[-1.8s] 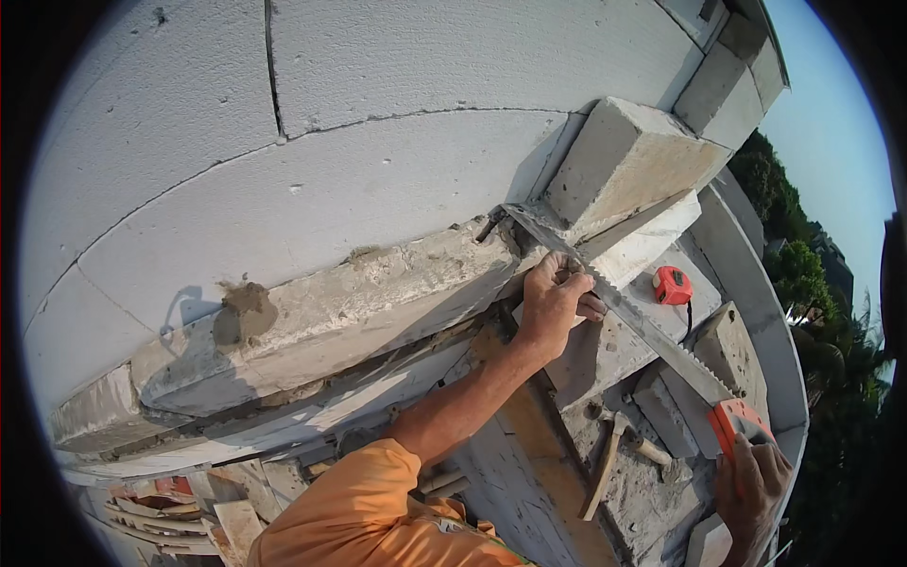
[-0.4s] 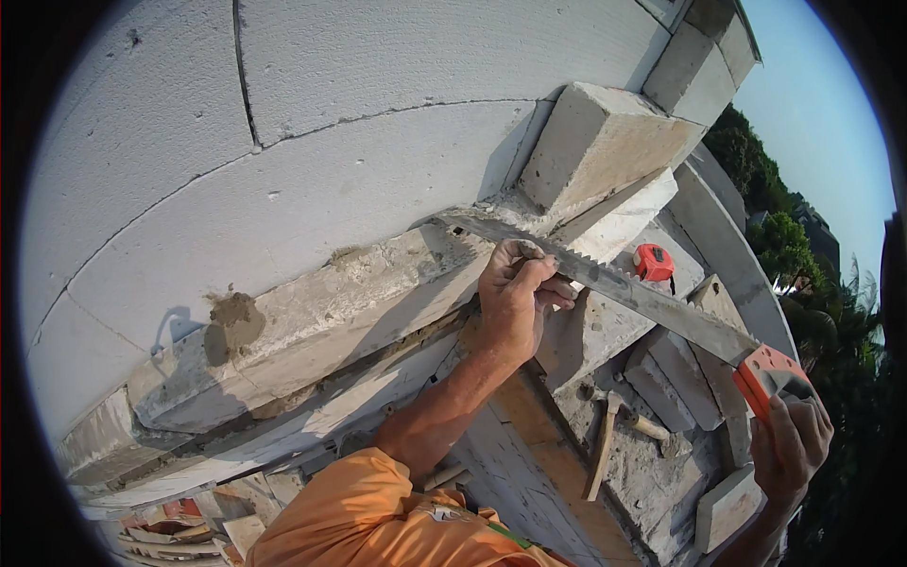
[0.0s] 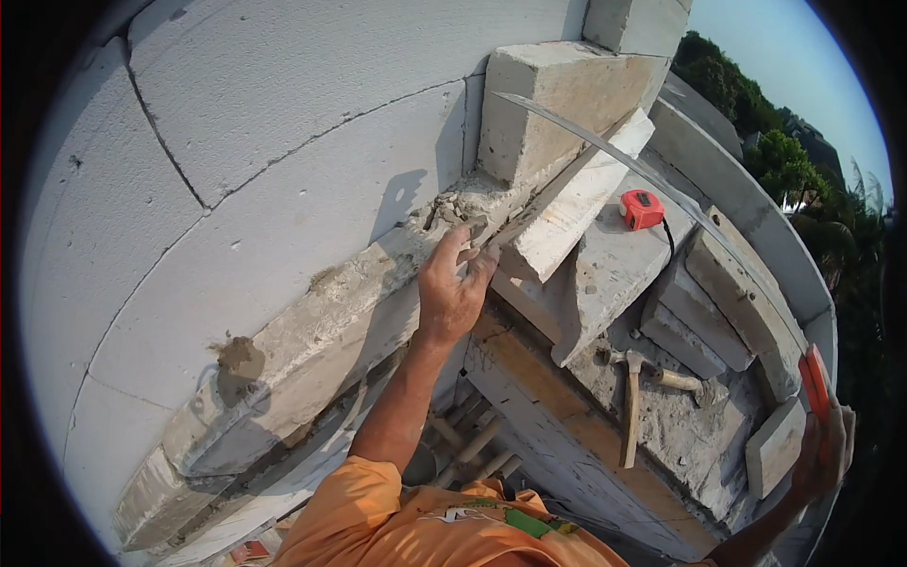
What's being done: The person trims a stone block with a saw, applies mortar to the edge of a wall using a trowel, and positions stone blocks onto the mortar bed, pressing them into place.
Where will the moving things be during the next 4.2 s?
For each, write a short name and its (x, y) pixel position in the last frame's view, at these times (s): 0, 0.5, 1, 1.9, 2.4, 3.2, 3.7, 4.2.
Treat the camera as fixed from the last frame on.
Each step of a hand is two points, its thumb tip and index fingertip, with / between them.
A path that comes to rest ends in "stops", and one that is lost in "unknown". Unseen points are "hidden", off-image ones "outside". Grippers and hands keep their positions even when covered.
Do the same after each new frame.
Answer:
hand saw with orange handle: (716, 234) (799, 278) (806, 337) (814, 361) (794, 358) (793, 366) (791, 355) (789, 355)
left hand: (489, 253)/(472, 218) (497, 243)/(454, 212) (472, 225)/(454, 172) (449, 245)/(423, 195) (428, 270)/(402, 217) (437, 269)/(414, 216) (419, 264)/(408, 219) (452, 269)/(440, 225)
right hand: (813, 422)/(829, 401) (785, 449)/(798, 438) (772, 474)/(779, 468) (798, 417)/(805, 419) (778, 391)/(790, 379) (758, 412)/(782, 395) (780, 361)/(794, 364) (769, 305)/(766, 309)

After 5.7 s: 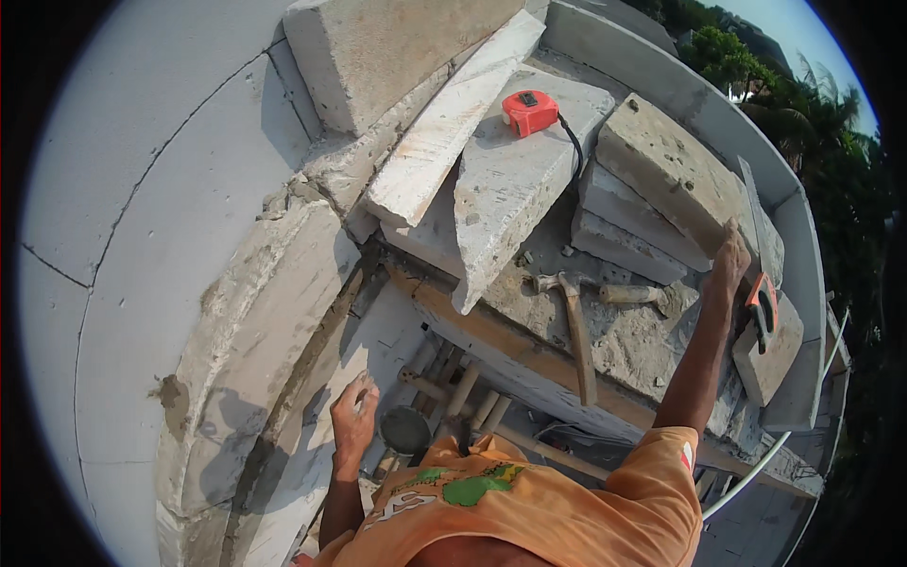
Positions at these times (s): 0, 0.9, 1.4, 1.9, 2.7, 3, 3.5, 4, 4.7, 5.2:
tan stone block with mortar spots: (673, 173) (677, 192) (672, 188) (674, 193) (634, 266) (614, 292) (541, 362) (514, 409) (516, 430) (514, 446)
left hand: (372, 395)/(364, 379) (518, 392)/(518, 359) (604, 251)/(599, 244) (629, 201)/(610, 206) (629, 355)/(581, 289) (581, 402)/(536, 306) (435, 420)/(462, 385) (430, 443)/(473, 425) (463, 445)/(457, 383) (465, 462)/(496, 413)
right hand: (731, 221)/(721, 224) (727, 253)/(726, 249) (727, 237)/(706, 238) (716, 258)/(713, 246) (675, 380)/(675, 332) (669, 384)/(657, 343) (622, 457)/(637, 403) (546, 500)/(618, 436) (524, 475)/(566, 425) (535, 488)/(557, 422)

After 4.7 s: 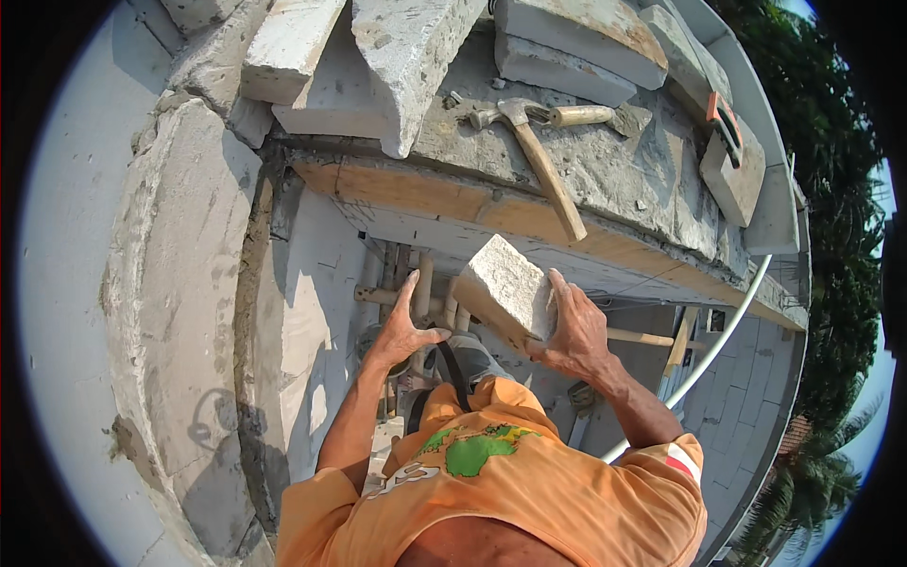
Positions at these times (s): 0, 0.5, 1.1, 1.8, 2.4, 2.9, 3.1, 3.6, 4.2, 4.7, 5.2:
hand saw with orange handle: (706, 82) (706, 82) (706, 82) (706, 82) (706, 82) (717, 75) (778, 149) (756, 260) (734, 271) (728, 262) (738, 269)
tan stone block with mortar spots: (506, 295) (508, 315) (510, 272) (545, 180) (676, 109) (715, 123) (722, 140) (724, 168) (705, 191) (698, 185) (693, 187)
claw hammer with wooden handle: (539, 163) (539, 163) (539, 163) (577, 145) (596, 167) stops
left hand: (451, 338)/(415, 273) (461, 357)/(472, 286) (467, 340)/(434, 254) (521, 288)/(391, 112) (658, 147)/(641, 25) (704, 127)/(714, 60) (706, 131)/(732, 77) (715, 163)/(749, 129) (703, 188)/(737, 157) (709, 197)/(736, 158) (707, 188)/(739, 154)
right hand: (532, 345)/(557, 271) (553, 355)/(549, 269) (622, 239)/(608, 190) (580, 178)/(582, 166) (711, 177)/(740, 165) (715, 125)/(720, 119) (751, 213)/(763, 210) (673, 337)/(703, 341) (645, 356)/(671, 355) (641, 344)/(669, 343) (659, 348)/(691, 342)

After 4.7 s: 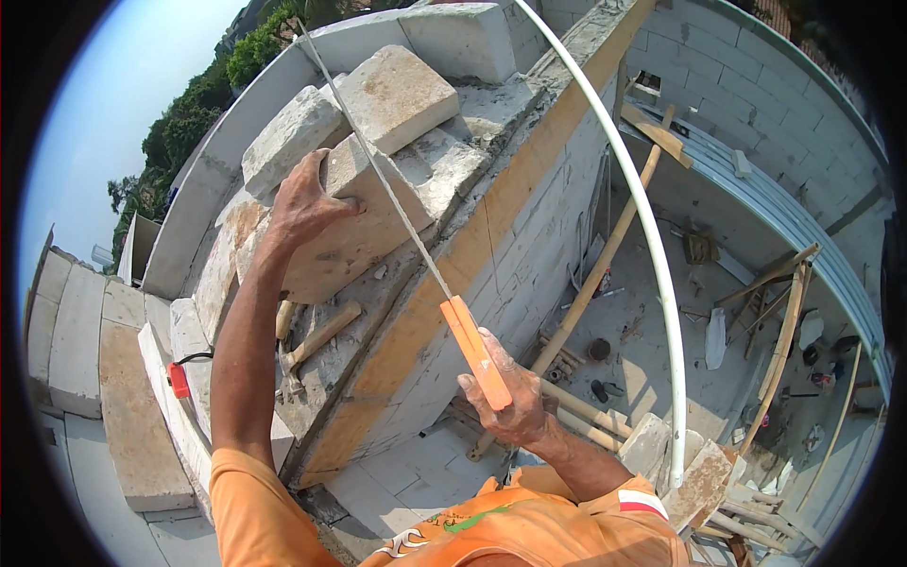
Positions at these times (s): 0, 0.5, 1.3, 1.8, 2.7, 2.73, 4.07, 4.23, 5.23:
hand saw with orange handle: (404, 220) (403, 214) (409, 213) (431, 254) (404, 216) (398, 211) (409, 184) (419, 218) (413, 191)
left hand: (357, 208)/(326, 153) (350, 209)/(319, 153) (353, 208)/(320, 152) (349, 203)/(326, 153) (339, 201)/(310, 148) (338, 201)/(309, 148) (339, 199)/(313, 146) (339, 199)/(312, 150) (332, 194)/(312, 148)
right hand: (461, 379)/(479, 340) (465, 368)/(480, 317) (481, 359)/(487, 307) (497, 391)/(503, 335) (479, 366)/(479, 313) (476, 363)/(475, 310) (476, 306)/(474, 254) (487, 328)/(490, 279) (471, 296)/(467, 251)

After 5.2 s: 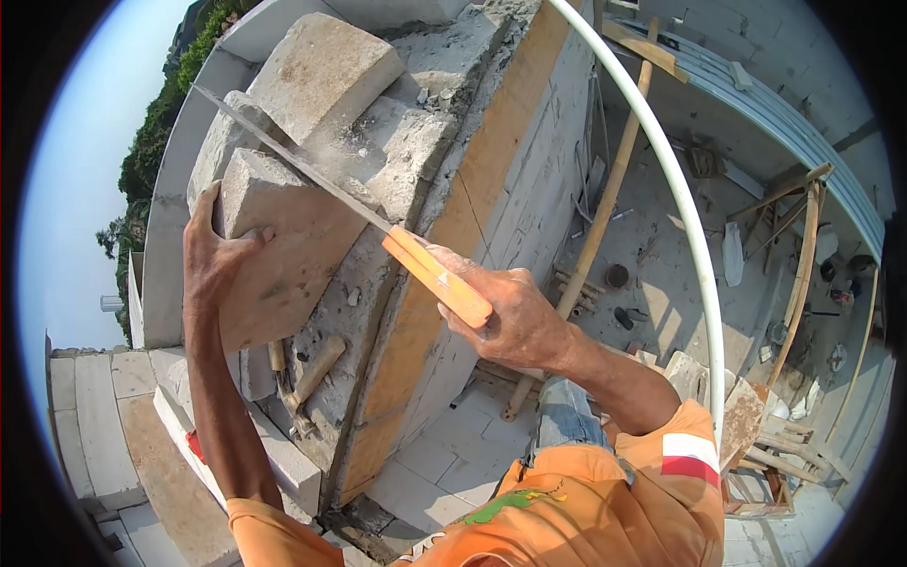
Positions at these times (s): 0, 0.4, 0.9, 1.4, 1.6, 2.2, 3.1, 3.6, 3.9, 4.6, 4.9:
hand saw with orange handle: (354, 203) (360, 207) (381, 232) (379, 216) (362, 202) (390, 235) (395, 248) (373, 234) (373, 264) (245, 78) (235, 105)
tan stone block with mortar spots: (281, 248) (281, 249) (277, 250) (272, 245) (271, 244) (293, 250) (310, 321) (301, 330) (291, 347) (255, 375) (244, 383)
left hand: (260, 238)/(225, 186) (256, 235)/(227, 186) (253, 232)/(228, 186) (249, 230)/(222, 187) (252, 231)/(223, 187) (296, 296)/(232, 242) (372, 362)/(298, 344) (398, 358)/(324, 341) (376, 358)/(315, 345) (310, 348)/(221, 345) (274, 355)/(195, 358)
right hand: (458, 326)/(439, 272) (460, 322)/(444, 262) (478, 350)/(466, 292) (474, 315)/(460, 258) (449, 285)/(437, 235) (492, 362)/(482, 297) (483, 350)/(481, 303) (496, 353)/(491, 308) (501, 382)/(493, 338) (421, 125)/(397, 89) (337, 93)/(304, 82)

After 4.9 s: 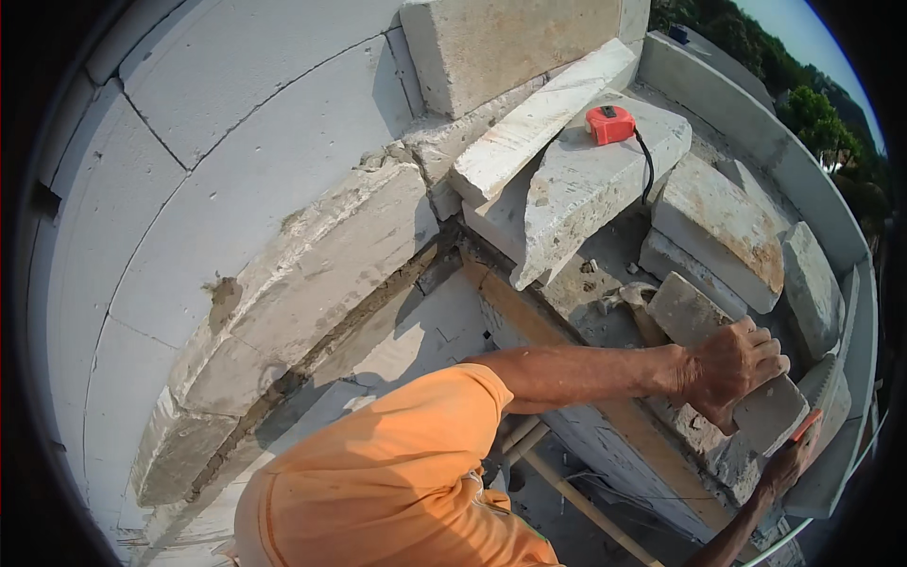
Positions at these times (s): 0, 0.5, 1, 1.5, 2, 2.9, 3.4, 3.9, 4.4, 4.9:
hand saw with orange handle: (839, 361) (840, 334) (844, 310) (834, 361) (822, 368) stops
tan stone block with mortar spots: (726, 361) (743, 325) (666, 357) (456, 387) (388, 421) (368, 460) (374, 436) (388, 447) (389, 444) (381, 453)
trowel with wooden handle: (723, 317) (723, 317) (723, 317) (723, 317) (723, 317) (723, 317) (723, 317) (718, 321) (709, 370) (571, 420)
left hand: (732, 427)/(778, 368) (753, 366)/(760, 271) (650, 434)/(656, 271) (439, 437)/(414, 354) (379, 453)/(344, 419) (355, 477)/(331, 450) (365, 467)/(344, 438) (386, 472)/(356, 448) (387, 473)/(358, 448) (376, 476)/(350, 452)
right hand: (797, 441)/(816, 426) (781, 420)/(806, 401) (783, 424)/(805, 405) (778, 419)/(813, 400) (625, 431)/(650, 411) (540, 397)/(551, 380) (704, 297)/(723, 318) (736, 310)/(732, 321) (717, 367)/(714, 370) (561, 433)/(572, 402)

